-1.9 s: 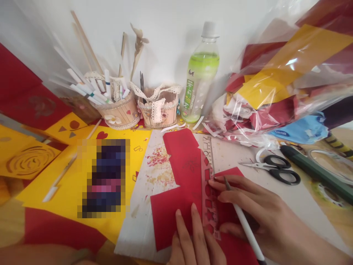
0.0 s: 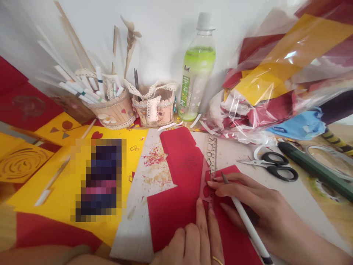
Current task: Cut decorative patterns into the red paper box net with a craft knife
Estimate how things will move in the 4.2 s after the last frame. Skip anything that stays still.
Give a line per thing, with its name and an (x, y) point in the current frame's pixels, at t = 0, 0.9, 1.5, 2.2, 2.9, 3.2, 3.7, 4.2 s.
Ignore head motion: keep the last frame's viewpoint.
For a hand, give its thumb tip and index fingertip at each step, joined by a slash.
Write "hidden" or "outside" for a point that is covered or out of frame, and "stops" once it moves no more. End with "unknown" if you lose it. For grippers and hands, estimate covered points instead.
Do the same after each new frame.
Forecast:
clear stencil ruler: (208, 183) (209, 184) (210, 186) (206, 187) (208, 186) (208, 185) (209, 184) (227, 218)
white pen-shaped craft knife: (245, 219) (265, 195) (255, 196) (249, 210) (259, 188) (254, 194) (281, 186) (277, 190)
left hand: (208, 229)/(208, 210) (205, 228)/(209, 213) (206, 227)/(208, 214) (209, 238)/(212, 218) (207, 237)/(212, 217) (208, 239)/(212, 218) (218, 237)/(217, 217) outside
right hand: (228, 199)/(213, 195) (215, 184)/(228, 196) (212, 188)/(222, 200) (206, 192)/(221, 208) (215, 181)/(227, 194) (211, 188)/(223, 200) (232, 167)/(231, 173) (239, 164)/(227, 161)

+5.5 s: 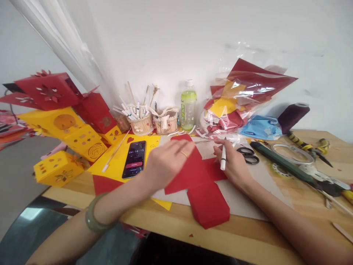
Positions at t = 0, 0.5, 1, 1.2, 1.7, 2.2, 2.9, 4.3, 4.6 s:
clear stencil ruler: (193, 143) (157, 139) (160, 151) (160, 154) stops
white pen-shaped craft knife: (224, 155) (225, 156) (236, 147) (229, 157) (222, 171) (220, 174) stops
left hand: (187, 151)/(193, 144) (138, 149)/(142, 148) (153, 174)/(162, 172) (176, 185)/(183, 178) (187, 187)/(191, 177) (190, 185)/(191, 177) (190, 187)/(192, 178) (188, 187)/(191, 177) (187, 185)/(191, 176)
right hand: (215, 148)/(214, 143) (214, 148)/(211, 144) (216, 144)/(221, 152) (206, 156)/(214, 162) (200, 163)/(208, 170) (200, 166)/(209, 176) stops

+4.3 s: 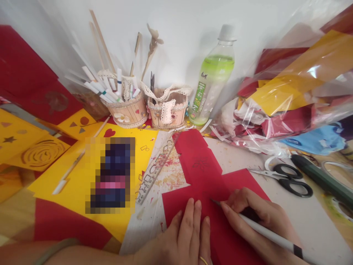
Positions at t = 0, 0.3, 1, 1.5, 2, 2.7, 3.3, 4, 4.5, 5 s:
white pen-shaped craft knife: (265, 232) (265, 234) (266, 234) (267, 236) (270, 238) (277, 244) (280, 243) (295, 242) (286, 234) (284, 233)
right hand: (222, 203)/(235, 222) (222, 205)/(236, 223) (223, 206)/(237, 223) (225, 208)/(240, 227) (224, 207)/(240, 226) (228, 211)/(250, 232) (230, 210)/(250, 232) (239, 205)/(258, 227) (233, 201)/(248, 218) (232, 200)/(247, 219)

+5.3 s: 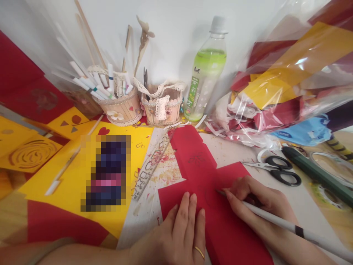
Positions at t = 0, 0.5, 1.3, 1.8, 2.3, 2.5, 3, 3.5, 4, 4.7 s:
white pen-shaped craft knife: (275, 219) (276, 221) (281, 224) (283, 226) (282, 224) (282, 226) (283, 228) (283, 226) (283, 228) (277, 236)
right hand: (226, 191)/(241, 208) (228, 191)/(244, 209) (230, 194)/(248, 212) (231, 196)/(251, 215) (230, 194)/(248, 213) (230, 197)/(250, 216) (232, 199)/(250, 218) (232, 196)/(249, 215) (231, 198)/(248, 218) (229, 206)/(249, 226)

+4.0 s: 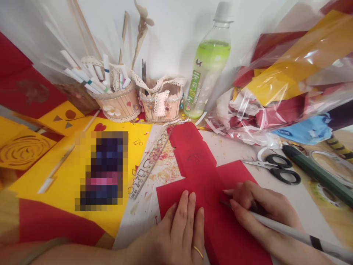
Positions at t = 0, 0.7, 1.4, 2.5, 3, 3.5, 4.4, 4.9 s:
white pen-shaped craft knife: (285, 228) (279, 236) (286, 231) (260, 224) (259, 222) (259, 222) (271, 222) (273, 223)
right hand: (231, 197)/(249, 217) (229, 205)/(250, 225) (233, 198)/(252, 219) (220, 195)/(234, 212) (219, 195)/(233, 211) (221, 193)/(236, 211) (227, 190)/(243, 208) (228, 189)/(247, 210)

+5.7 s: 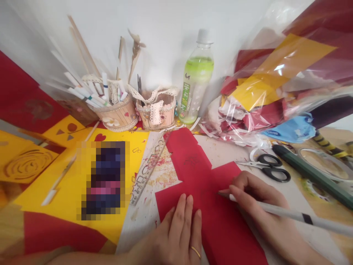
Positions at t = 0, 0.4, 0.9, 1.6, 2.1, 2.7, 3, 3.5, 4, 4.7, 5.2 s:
white pen-shaped craft knife: (281, 212) (289, 205) (281, 205) (256, 211) (254, 211) (254, 210) (255, 211) (264, 209) (261, 209) (261, 208) (269, 208)
left hand: (196, 233)/(199, 213) (191, 238)/(200, 215) stops
right hand: (229, 183)/(242, 203) (237, 178)/(247, 193) (231, 185)/(251, 199) (216, 194)/(232, 207) (213, 194)/(230, 207) (213, 193)/(231, 205) (214, 191)/(230, 205) (220, 188)/(236, 204) (220, 190)/(236, 205) (221, 190)/(238, 204) (222, 187)/(240, 204)

